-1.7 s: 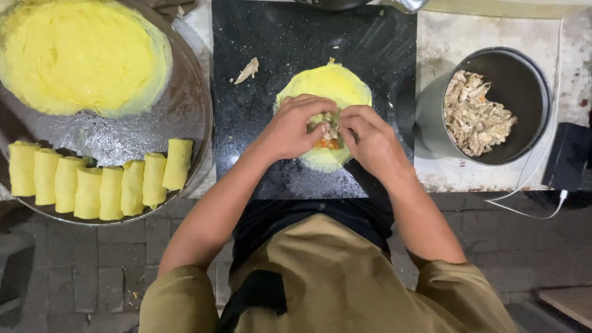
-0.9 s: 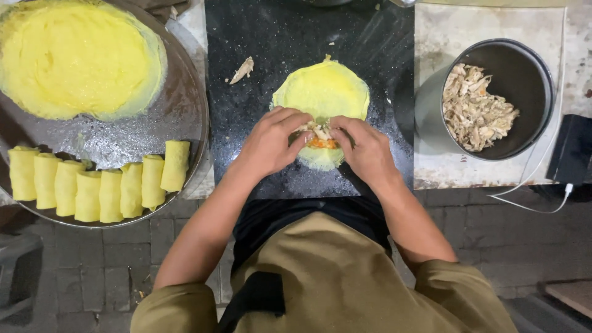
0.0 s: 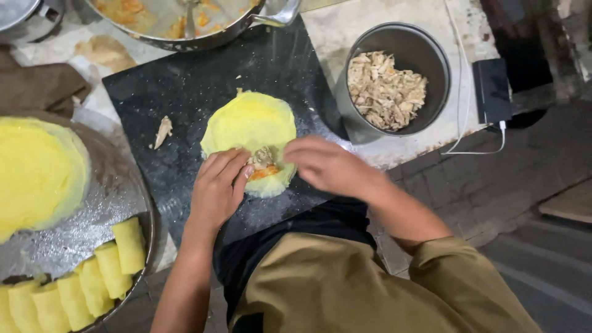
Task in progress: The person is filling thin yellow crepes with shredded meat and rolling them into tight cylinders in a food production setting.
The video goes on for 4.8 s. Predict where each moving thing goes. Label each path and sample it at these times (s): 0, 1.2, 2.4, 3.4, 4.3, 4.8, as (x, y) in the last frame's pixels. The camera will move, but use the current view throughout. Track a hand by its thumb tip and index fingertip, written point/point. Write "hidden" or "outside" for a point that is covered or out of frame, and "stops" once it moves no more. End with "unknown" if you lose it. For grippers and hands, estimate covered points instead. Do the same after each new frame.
pinch of shredded chicken: hidden (365, 80) (258, 169) (266, 159) (261, 160) (251, 170)
left hand: (253, 167)/(250, 154) (329, 114)/(333, 116) (250, 182)/(248, 166) (253, 167)/(259, 162) (240, 171)/(246, 164) (234, 179)/(237, 173)
right hand: (296, 163)/(279, 162) (373, 88)/(378, 90) (265, 171)/(258, 161) (267, 160)/(265, 156) (264, 164)/(258, 162) (262, 165)/(255, 162)

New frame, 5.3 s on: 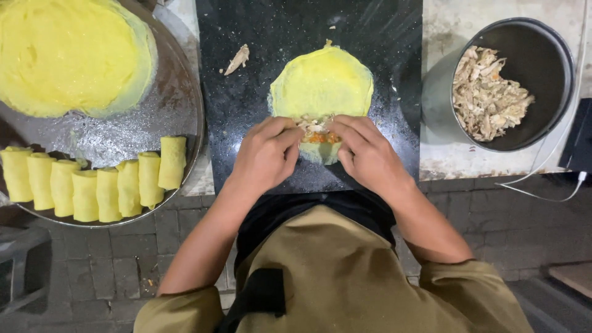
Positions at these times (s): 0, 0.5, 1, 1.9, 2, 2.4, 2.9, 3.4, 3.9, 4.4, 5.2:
yellow crepe (filled roll): (322, 98) (322, 98) (322, 98) (322, 98) (322, 98) (322, 98) (322, 93) (319, 89) (324, 80) (326, 83) (322, 84)
left hand: (298, 138)/(303, 138) (303, 126)/(305, 120) (302, 128)/(311, 122) (264, 94)/(263, 85) (282, 123)/(283, 114) (311, 160)/(309, 153) (313, 143)/(314, 145) (313, 139)/(307, 139) (312, 118)/(316, 115) (310, 97)/(312, 97) (325, 121)/(327, 102)
right hand: (340, 135)/(329, 127) (342, 128)/(335, 113) (345, 139)/(329, 124) (354, 139)/(346, 127) (357, 143)/(351, 128) (332, 148)/(337, 145) (322, 157)/(333, 143) (329, 134)/(330, 130) (323, 130)/(319, 114) (330, 99)/(328, 91) (374, 89)/(373, 83)

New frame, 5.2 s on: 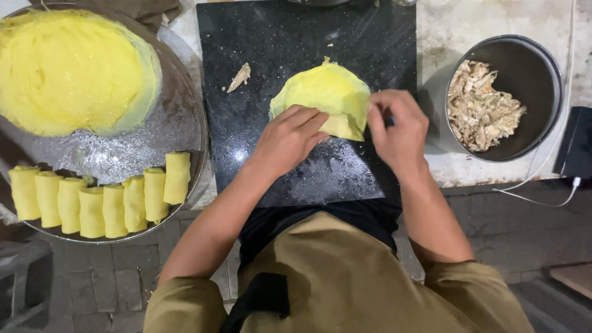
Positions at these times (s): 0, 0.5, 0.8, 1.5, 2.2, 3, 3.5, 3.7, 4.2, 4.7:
yellow crepe (filled roll): (323, 104) (322, 104) (321, 105) (321, 102) (325, 104) (325, 96) (325, 99) (327, 92) (328, 83) (329, 79)
left hand: (326, 135)/(327, 117) (319, 141)/(324, 119) (297, 144)/(302, 122) (301, 129)/(300, 128) (317, 138)/(313, 131) (310, 127)/(296, 99) (313, 109)/(320, 99) (313, 89)/(312, 82) (321, 108)/(324, 82) (319, 64)/(315, 70)
right hand: (372, 104)/(371, 98) (329, 145)/(323, 126) (347, 146)/(347, 119) (342, 130)/(338, 126) (330, 139)/(331, 125) (336, 127)/(351, 100) (334, 114)/(339, 102) (339, 89)/(341, 89) (336, 91)/(335, 80) (325, 99)/(331, 72)

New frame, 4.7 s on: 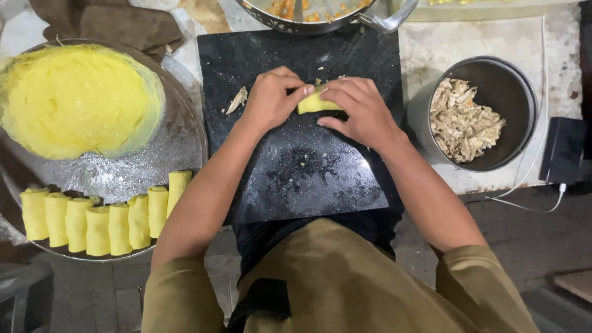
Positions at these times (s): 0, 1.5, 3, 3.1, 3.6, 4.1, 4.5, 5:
yellow crepe (filled roll): (318, 101) (224, 172) (185, 147) stops
left hand: (309, 87)/(307, 92) (208, 190)/(212, 169) (199, 163)/(176, 151) (198, 165)/(177, 152) (208, 237)/(209, 234) (393, 246)/(369, 203) (253, 171)/(246, 138) (78, 103)/(86, 97)
right hand: (316, 119)/(320, 95) (241, 183)/(215, 162) (188, 141)/(153, 124) (195, 146)/(164, 132) (245, 141)/(224, 125) (256, 114)/(247, 97) (464, 157)/(462, 150) (412, 152)/(410, 143)

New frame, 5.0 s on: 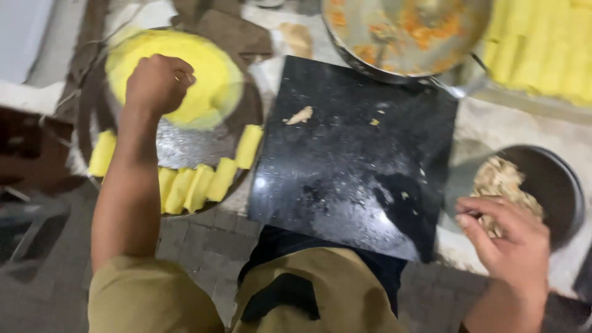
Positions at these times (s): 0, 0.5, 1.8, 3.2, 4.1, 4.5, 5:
thin yellow crepe: (190, 81) (196, 83) (187, 95) (360, 168) stops
left hand: (185, 79)/(191, 76) (161, 64)/(164, 68) (162, 86)/(164, 78) (352, 126)/(356, 117) (324, 194)/(323, 171) (345, 124)/(334, 93) (360, 55)/(330, 39)
right hand: (462, 213)/(463, 204) (288, 130)/(282, 122) (187, 73)/(189, 71) (405, 145)/(407, 138) (398, 29)/(391, 12) (355, 12)/outside (348, 29)/(333, 21)

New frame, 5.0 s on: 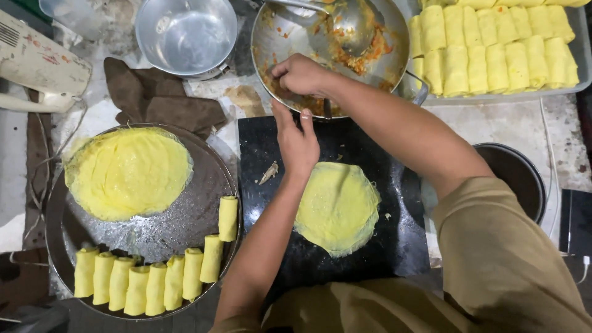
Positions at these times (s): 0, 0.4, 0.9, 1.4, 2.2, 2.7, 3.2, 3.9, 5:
portion of orange vegetable filling: (280, 85) (277, 87) (301, 96) (329, 240) (331, 233) (338, 231) (336, 231) (343, 232) (342, 232)
left hand: (304, 112)/(273, 101) (303, 111)/(272, 99) (290, 130)/(266, 110) (327, 243)/(333, 228) (326, 243)/(323, 225) (323, 232)/(325, 231) (323, 245)/(326, 243) (336, 241)/(335, 231) (447, 191)/(442, 177)
right hand: (287, 85)/(270, 80) (264, 80)/(264, 79) (309, 92)/(297, 84) (332, 239)/(321, 231) (344, 239)/(338, 224) (356, 234)/(354, 217) (355, 232)/(354, 225) (433, 248)/(431, 236) (447, 200)/(439, 190)

